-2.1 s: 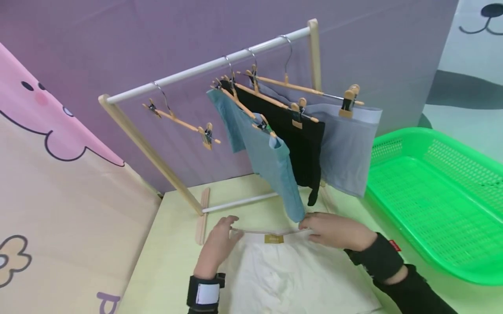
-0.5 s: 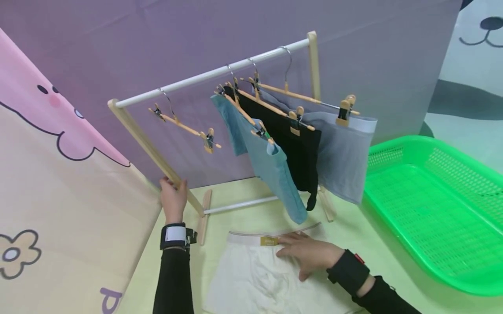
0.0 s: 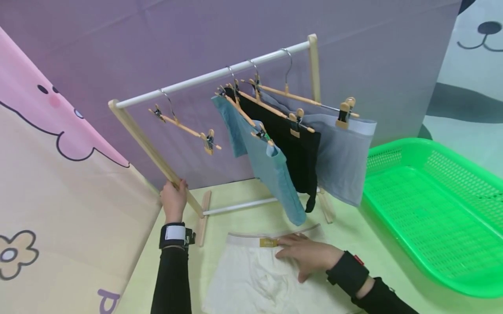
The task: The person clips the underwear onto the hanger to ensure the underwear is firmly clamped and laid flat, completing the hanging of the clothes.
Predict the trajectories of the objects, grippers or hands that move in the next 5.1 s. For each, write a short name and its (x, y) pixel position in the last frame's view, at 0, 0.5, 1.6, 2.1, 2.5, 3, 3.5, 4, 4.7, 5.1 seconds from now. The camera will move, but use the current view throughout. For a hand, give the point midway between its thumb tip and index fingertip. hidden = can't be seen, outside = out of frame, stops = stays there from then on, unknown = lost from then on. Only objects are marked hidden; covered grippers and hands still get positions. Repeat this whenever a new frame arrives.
wooden clip hanger: (182, 126) (182, 126) (185, 126) (185, 118) (195, 133) (224, 169) (251, 185) (258, 198) (255, 221) (258, 226)
left hand: (183, 180) (184, 181) (184, 181) (185, 181) (185, 181) (187, 190) (243, 235) (283, 283) unknown
right hand: (290, 271) (280, 263) (206, 137) (208, 131) (224, 149) (254, 178) (277, 193) (283, 201) (285, 216) (289, 221)

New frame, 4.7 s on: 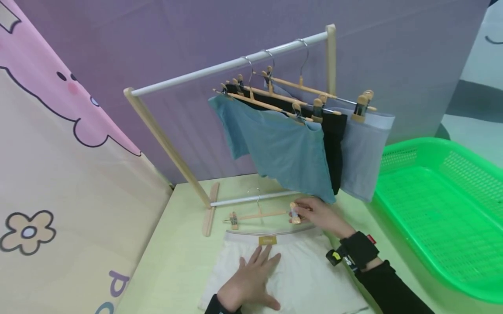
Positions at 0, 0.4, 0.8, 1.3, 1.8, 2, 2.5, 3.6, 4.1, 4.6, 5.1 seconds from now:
wooden clip hanger: (263, 215) (265, 220) (265, 222) (259, 223) (257, 222) (257, 222) (256, 223) (257, 220) (257, 221) (277, 218) (280, 217)
right hand: (294, 211) (297, 217) (299, 219) (308, 222) (307, 216) (310, 217) (312, 227) (308, 212) (312, 217) (322, 219) (329, 215)

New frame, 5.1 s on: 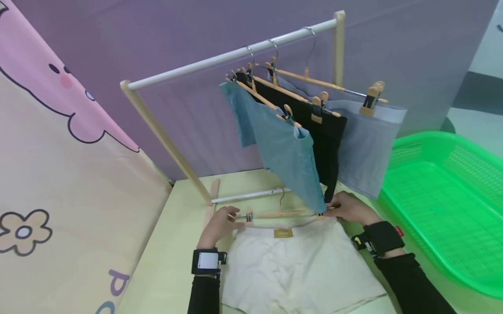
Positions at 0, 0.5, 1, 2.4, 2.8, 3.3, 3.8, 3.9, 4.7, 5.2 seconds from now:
wooden clip hanger: (283, 214) (282, 214) (268, 218) (290, 213) (290, 215) (290, 219) (280, 219) (283, 219) (281, 219) hidden
white underwear: (292, 269) (291, 268) (284, 271) (282, 265) (282, 265) (281, 266) (285, 267) (286, 267) (287, 267) hidden
right hand: (333, 212) (326, 224) (257, 215) (251, 209) (250, 212) (251, 215) (259, 204) (266, 203) (293, 216) unknown

